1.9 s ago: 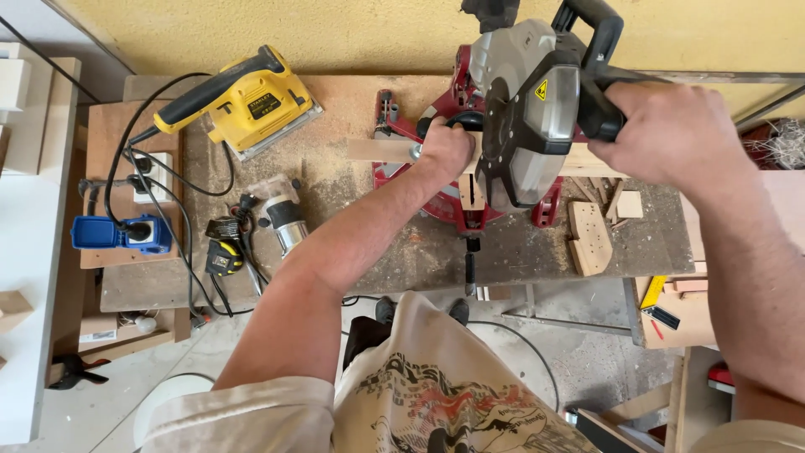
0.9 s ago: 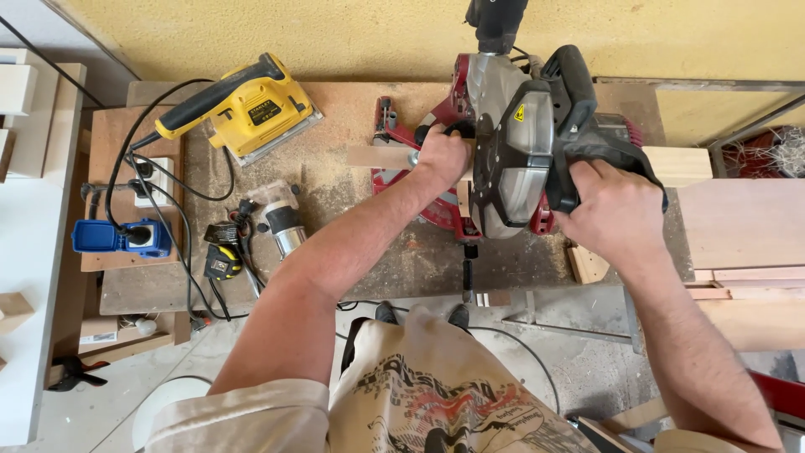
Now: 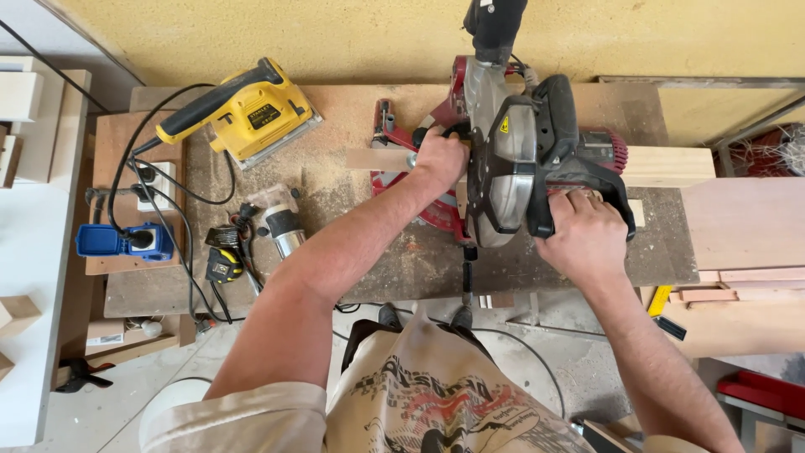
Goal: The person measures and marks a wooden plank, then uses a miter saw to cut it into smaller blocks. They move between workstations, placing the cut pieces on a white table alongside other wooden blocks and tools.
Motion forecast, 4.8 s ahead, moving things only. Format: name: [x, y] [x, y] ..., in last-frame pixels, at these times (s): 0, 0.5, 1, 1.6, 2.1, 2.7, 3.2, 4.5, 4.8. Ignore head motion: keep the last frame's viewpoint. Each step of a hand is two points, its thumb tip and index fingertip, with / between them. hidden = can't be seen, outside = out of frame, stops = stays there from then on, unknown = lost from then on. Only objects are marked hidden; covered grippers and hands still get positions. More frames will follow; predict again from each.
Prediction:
red and silver miter saw: [518, 161] [520, 158] [526, 111] [509, 94] stops
long pine plank: [654, 166] [654, 172] [654, 172] [610, 166] [701, 193] [666, 194] [676, 201] [686, 271] [686, 271]
pine block: hidden hidden hidden [457, 159] [465, 170] [498, 235] [504, 311] [393, 422] [390, 389]
left hand: [457, 162]/[457, 163] [456, 162]/[456, 163] [436, 173]/[446, 171] [442, 168]/[445, 157] [456, 167]/[458, 157] [495, 256]/[510, 245] [488, 327]/[512, 332] [388, 425]/[366, 389] [394, 399]/[356, 358]
right hand: [542, 224]/[556, 198] [549, 223]/[555, 193] [608, 91]/[627, 59] [599, 193]/[610, 137] [668, 216]/[679, 177] [638, 209]/[673, 197] [657, 206]/[691, 195] [395, 401]/[379, 396] [395, 371]/[376, 368]

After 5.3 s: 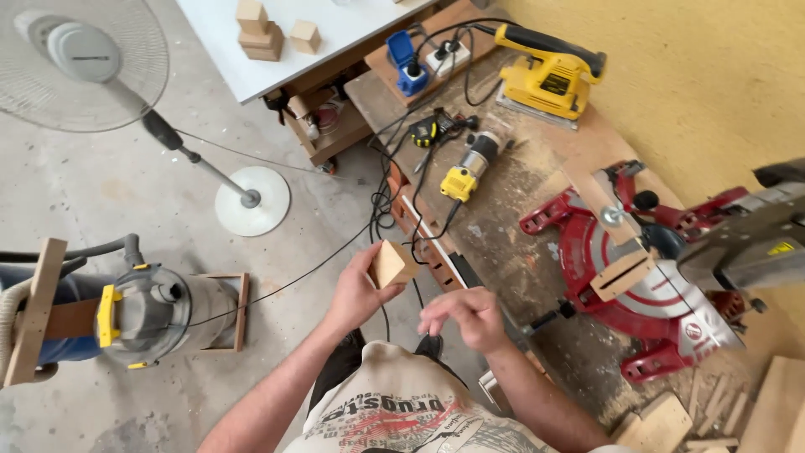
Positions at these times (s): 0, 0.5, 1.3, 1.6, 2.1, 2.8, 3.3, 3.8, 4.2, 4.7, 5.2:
pine block: [392, 264] [256, 244] [235, 170] [260, 112] [266, 67] [249, 44] [281, 39] hidden hidden hidden hidden
pine block: [252, 15] [252, 15] [252, 15] [252, 15] [252, 15] [251, 17] [252, 17] [246, 8] [244, 4] outside [200, 28]
small brown MDF square: [259, 38] [259, 38] [259, 38] [259, 38] [259, 38] [255, 37] [258, 39] [252, 31] [250, 29] [249, 20] outside
left hand: [403, 294]/[384, 245] [267, 248]/[263, 220] [235, 168]/[245, 146] [266, 118]/[269, 98] [240, 72]/[235, 67] [249, 35]/[242, 25] [247, 46]/[241, 10] [244, 40]/[239, 5] [236, 33]/outside [229, 1]/outside [216, 52]/[197, 26]
right hand: [432, 293]/[416, 306] [302, 252]/[301, 253] [227, 187]/[247, 167] [246, 131]/[268, 112] [257, 84]/[279, 70] [243, 60]/[262, 46] [279, 56]/[289, 39] [262, 44]/[271, 12] [258, 40]/[269, 18] [254, 30]/[263, 8] [233, 15]/outside

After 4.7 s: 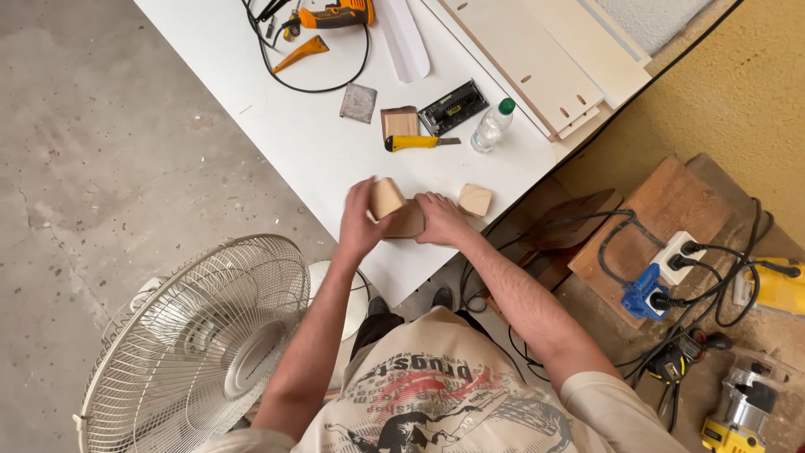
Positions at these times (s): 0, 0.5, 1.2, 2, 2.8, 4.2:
pine block: hidden hidden [448, 232] [448, 232] [470, 237] [438, 222]
pine block: [385, 198] [357, 252] [360, 215] [353, 213] stops
pine block: [475, 199] [475, 199] [471, 200] [493, 180] stops
small brown MDF square: [405, 220] [351, 174] stops
large brown MDF square: hidden [401, 219] [401, 219] [401, 219] [402, 219] [444, 224]
left hand: [394, 219]/[372, 181] [368, 265]/[340, 237] [351, 228]/[356, 199] [396, 252]/[393, 207] [388, 243]/[403, 195] [402, 296]/[396, 253]
right hand: [419, 240]/[417, 200] [365, 195]/[370, 163] [474, 219]/[475, 181] [454, 248]/[459, 203] [467, 255]/[480, 225] [437, 241]/[445, 208]

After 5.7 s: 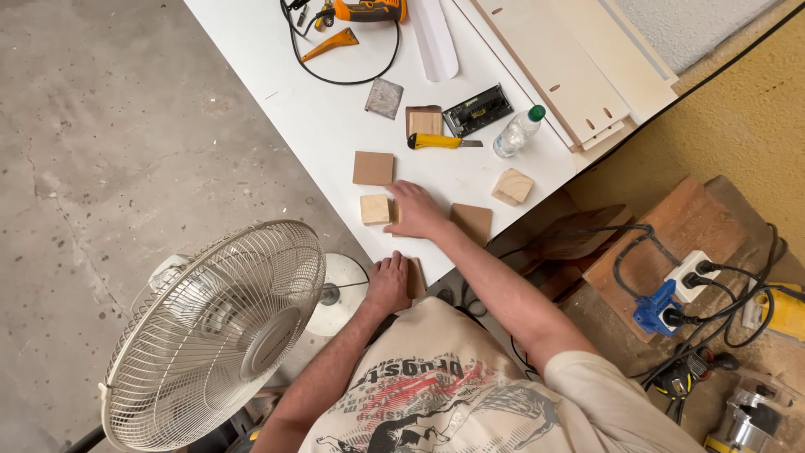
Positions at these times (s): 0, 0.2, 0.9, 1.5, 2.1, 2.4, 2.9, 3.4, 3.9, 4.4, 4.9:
pine block: [395, 211] [400, 213] [413, 216] [413, 216] [413, 216] [413, 216] [413, 216] [413, 216] hidden hidden hidden
pine block: [375, 209] [368, 206] [473, 224] [474, 226] [477, 226] [475, 224] stops
large brown MDF square: [410, 277] [412, 277] [414, 272] [421, 267] [427, 270] [415, 275] [415, 275] [413, 248] [416, 214] [414, 217] [413, 222]
left hand: [407, 302]/[402, 259] [408, 303]/[402, 259] [406, 297]/[409, 254] [435, 281]/[420, 246] [411, 266]/[416, 265] [398, 273]/[404, 272] [398, 272]/[403, 272] [399, 247]/[401, 244] [399, 215]/[393, 207] [396, 218]/[392, 210] [376, 245]/[373, 241]
right hand: [386, 235]/[387, 187] [374, 223]/[366, 190] [474, 244]/[474, 210] [477, 251]/[473, 209] [475, 246]/[476, 211] [472, 243]/[473, 210] [476, 251]/[481, 203] [442, 258]/[446, 250] [430, 226]/[431, 225] [430, 227]/[430, 226] [432, 257]/[429, 255]

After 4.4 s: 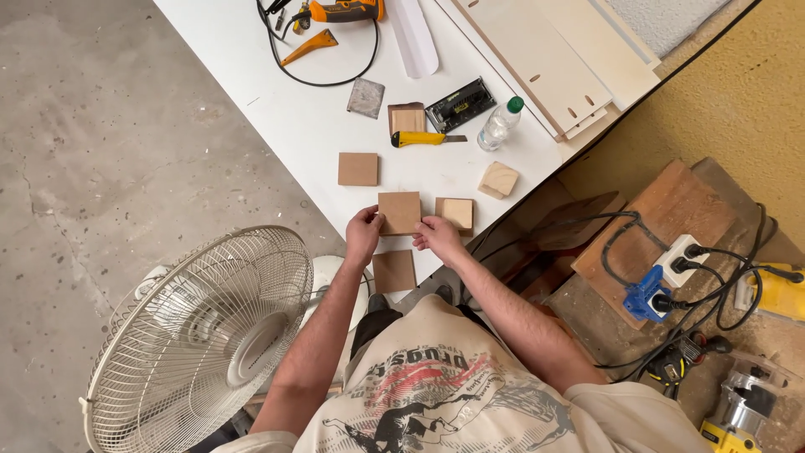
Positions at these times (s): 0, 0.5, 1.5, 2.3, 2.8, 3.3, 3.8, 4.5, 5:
pine block: [499, 179] [499, 179] [499, 179] [499, 179] [500, 178] [403, 208] stops
large brown MDF square: [394, 271] [394, 271] [470, 216] [483, 215] [469, 220] stops
left hand: [381, 214]/[378, 207] [364, 243]/[361, 239] [439, 219]/[443, 213] [443, 222]/[443, 213] [425, 223]/[425, 211] [378, 223]/[365, 211] [380, 226]/[379, 205] [380, 226]/[381, 208] [371, 249]/[366, 237]
right hand: [417, 222]/[418, 222] [421, 252]/[418, 251] [478, 221]/[482, 206] [480, 223]/[482, 208] [495, 200]/[514, 165] [410, 230]/[407, 194] [407, 227]/[399, 193] [406, 230]/[400, 189] [488, 207]/[510, 170]

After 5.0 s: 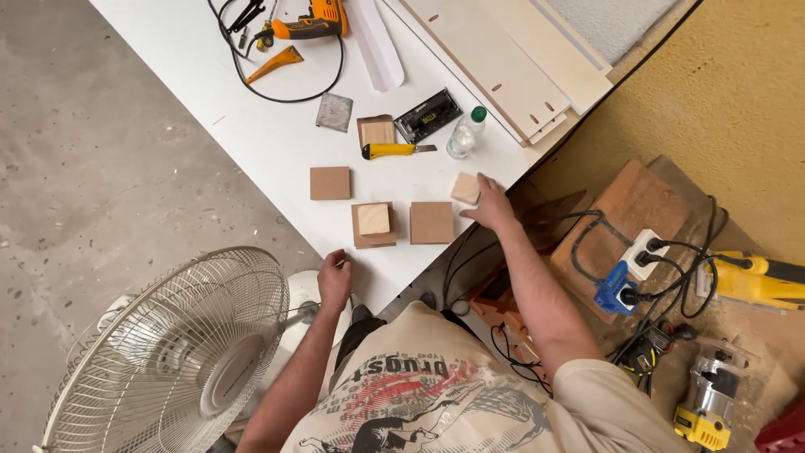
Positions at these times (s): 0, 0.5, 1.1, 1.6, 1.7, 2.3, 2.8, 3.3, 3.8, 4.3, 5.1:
pine block: [467, 189] [434, 214] [433, 219] [434, 219] [434, 219] [435, 219] [435, 219] [435, 219] [435, 219] [435, 219] hidden
small brown MDF square: [330, 182] [330, 182] [330, 182] [330, 182] [330, 182] [330, 182] [333, 181] [383, 205] [376, 219] stops
left hand: [348, 262]/[342, 250] [417, 269]/[422, 254] [422, 267]/[425, 246] [422, 268]/[425, 247] [422, 268]/[425, 247] [403, 241]/[409, 228] [318, 193]/[326, 162] [369, 231]/[373, 183] [358, 222]/[351, 210] [356, 220]/[349, 210] [357, 218]/[351, 199]
right hand: [460, 213]/[479, 176] [441, 234]/[441, 201] [439, 238]/[439, 205] [437, 239]/[439, 207] [437, 240]/[439, 207] [442, 227]/[459, 188] [474, 230]/[484, 213] [399, 213]/[404, 188] [394, 219]/[400, 208] [393, 220]/[398, 208] [394, 211]/[393, 196]

